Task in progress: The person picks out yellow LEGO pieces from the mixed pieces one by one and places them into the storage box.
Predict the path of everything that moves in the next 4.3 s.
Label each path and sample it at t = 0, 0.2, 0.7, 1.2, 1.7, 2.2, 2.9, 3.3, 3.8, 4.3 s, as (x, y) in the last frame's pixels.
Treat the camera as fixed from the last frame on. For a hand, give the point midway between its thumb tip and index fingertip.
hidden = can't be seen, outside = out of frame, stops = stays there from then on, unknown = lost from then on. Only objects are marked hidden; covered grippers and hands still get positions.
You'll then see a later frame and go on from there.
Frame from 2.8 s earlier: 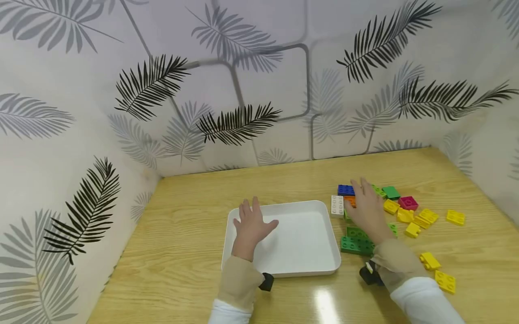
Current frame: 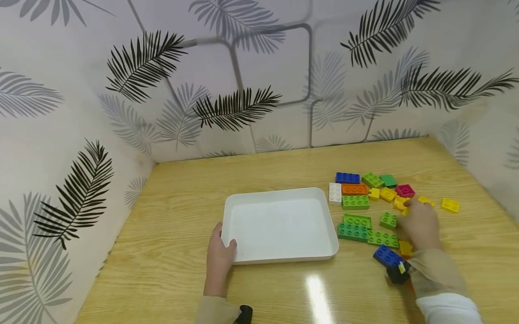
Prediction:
small yellow LEGO brick: (405, 212) (396, 203) (353, 199) (320, 202) (299, 220) stops
right hand: (391, 209) (382, 201) (345, 195) (314, 197) (294, 214) (289, 214) (299, 192) (328, 184) (360, 187) (391, 194)

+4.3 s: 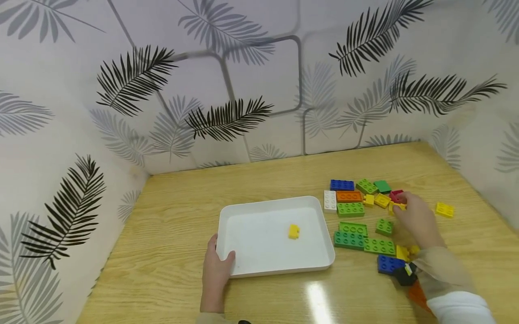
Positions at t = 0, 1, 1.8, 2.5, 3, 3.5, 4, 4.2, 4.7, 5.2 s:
narrow yellow LEGO piece: (410, 215) (408, 214) (414, 211) (395, 203) (364, 200) (330, 206) (303, 220) (298, 230) (290, 245) (291, 248)
right hand: (385, 200) (394, 213) (400, 209) (384, 203) (357, 201) (325, 208) (300, 219) (294, 226) (289, 241) (289, 243)

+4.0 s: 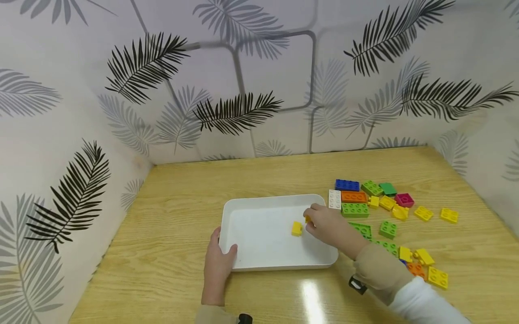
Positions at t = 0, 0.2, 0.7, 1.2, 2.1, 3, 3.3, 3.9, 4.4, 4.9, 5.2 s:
narrow yellow LEGO piece: (308, 219) (302, 228) (294, 242) (295, 246) stops
right hand: (304, 217) (298, 224) (293, 238) (292, 241) (302, 232) (340, 216) (356, 211) (384, 212) stops

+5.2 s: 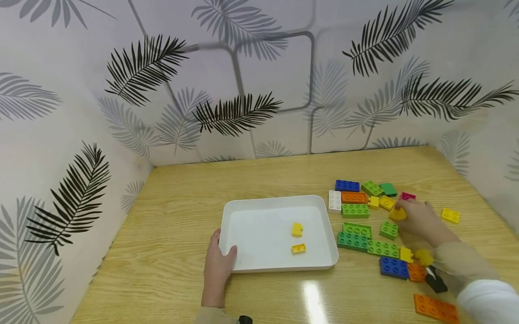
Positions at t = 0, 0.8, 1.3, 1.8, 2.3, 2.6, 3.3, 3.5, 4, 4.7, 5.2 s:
curved yellow LEGO brick: (398, 214) (355, 201) (326, 217) (311, 238) (310, 242) stops
square yellow LEGO plate: (451, 215) (451, 215) (451, 215) (451, 215) (451, 215) (451, 215) (451, 215) (449, 215) (443, 215) (436, 215) (435, 214)
right hand: (384, 212) (349, 201) (326, 220) (316, 235) (313, 238) (318, 227) (402, 192) (411, 197) (419, 208) (425, 211) (424, 212)

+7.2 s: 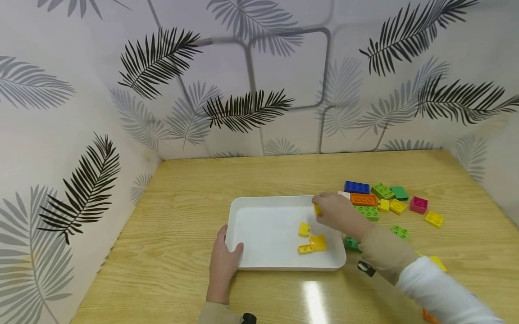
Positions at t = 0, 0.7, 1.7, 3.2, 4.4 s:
square yellow LEGO plate: (318, 210) (281, 243) (286, 246) stops
yellow LEGO brick: (434, 263) (434, 263) (434, 263) (434, 263) (424, 242)
right hand: (312, 208) (282, 235) (294, 228) (423, 252) (410, 241)

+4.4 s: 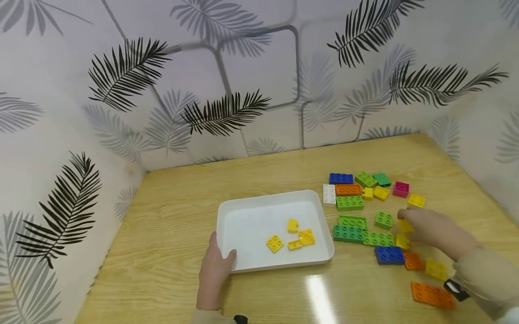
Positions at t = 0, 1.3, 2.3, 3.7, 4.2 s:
yellow LEGO brick: (405, 226) (313, 213) (306, 222) stops
right hand: (391, 226) (308, 212) (303, 220) (322, 206) (338, 200)

